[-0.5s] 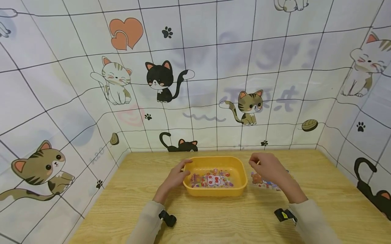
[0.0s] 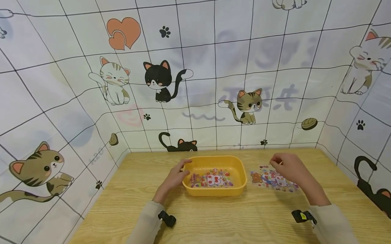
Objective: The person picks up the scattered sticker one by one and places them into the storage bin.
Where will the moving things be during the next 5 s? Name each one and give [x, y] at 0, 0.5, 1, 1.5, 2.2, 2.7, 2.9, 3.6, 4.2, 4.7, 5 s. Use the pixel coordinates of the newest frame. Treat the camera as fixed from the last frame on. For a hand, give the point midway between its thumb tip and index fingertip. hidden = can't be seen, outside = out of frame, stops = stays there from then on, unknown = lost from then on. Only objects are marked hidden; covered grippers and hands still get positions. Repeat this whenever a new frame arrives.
right hand: [272, 164] [285, 170] [289, 174] [286, 177] [288, 179] [288, 182] [288, 182] [290, 181] [293, 183] [299, 179] [299, 179]

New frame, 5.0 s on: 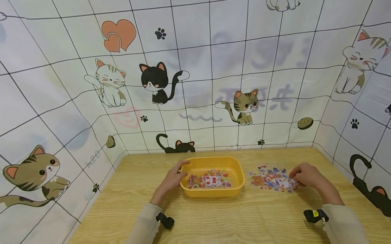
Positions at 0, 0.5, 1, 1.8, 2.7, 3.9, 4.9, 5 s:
clear sticker sheet with brown and white bears: [275, 182] [274, 181] [275, 180] [278, 174] [280, 169] [278, 164] stops
right hand: [296, 178] [293, 179] [296, 175] [301, 166] [302, 160] [301, 155] stops

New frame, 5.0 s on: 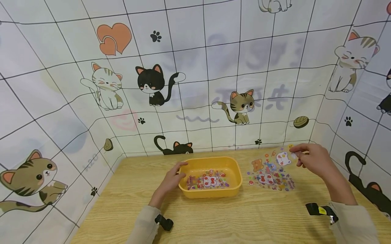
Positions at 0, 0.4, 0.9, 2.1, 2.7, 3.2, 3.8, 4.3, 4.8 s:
clear sticker sheet with brown and white bears: [274, 161] [274, 160] [272, 159] [260, 159] [241, 155] [223, 156] [207, 164] [202, 169] [205, 174]
right hand: [296, 152] [296, 151] [294, 150] [280, 149] [259, 145] [239, 145] [219, 150] [213, 153] [213, 159]

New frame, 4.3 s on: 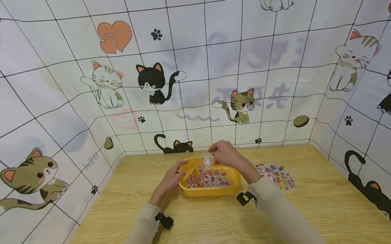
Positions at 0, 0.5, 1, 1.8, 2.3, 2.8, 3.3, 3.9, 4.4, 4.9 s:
clear sticker sheet with brown and white bears: [203, 167] [205, 173] [207, 176] [208, 178] stops
right hand: [213, 151] [214, 158] [222, 167] [224, 169] [222, 171] [224, 172] [225, 173] [227, 166] [241, 159] [267, 160]

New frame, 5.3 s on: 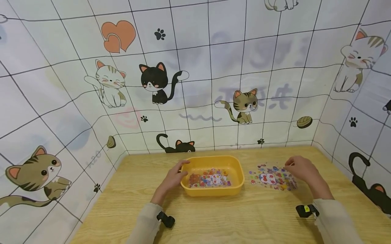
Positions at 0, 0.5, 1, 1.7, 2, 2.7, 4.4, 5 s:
right hand: [289, 165] [297, 180] stops

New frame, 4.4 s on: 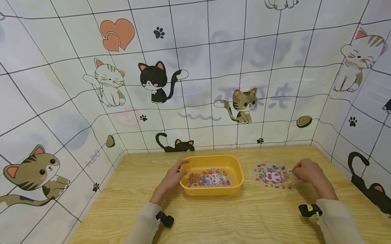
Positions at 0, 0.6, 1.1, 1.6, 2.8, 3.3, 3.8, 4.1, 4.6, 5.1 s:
clear sticker sheet with white kitty and red bow: hidden [273, 176] [273, 174] [273, 175] [275, 170] [274, 166] [274, 161] stops

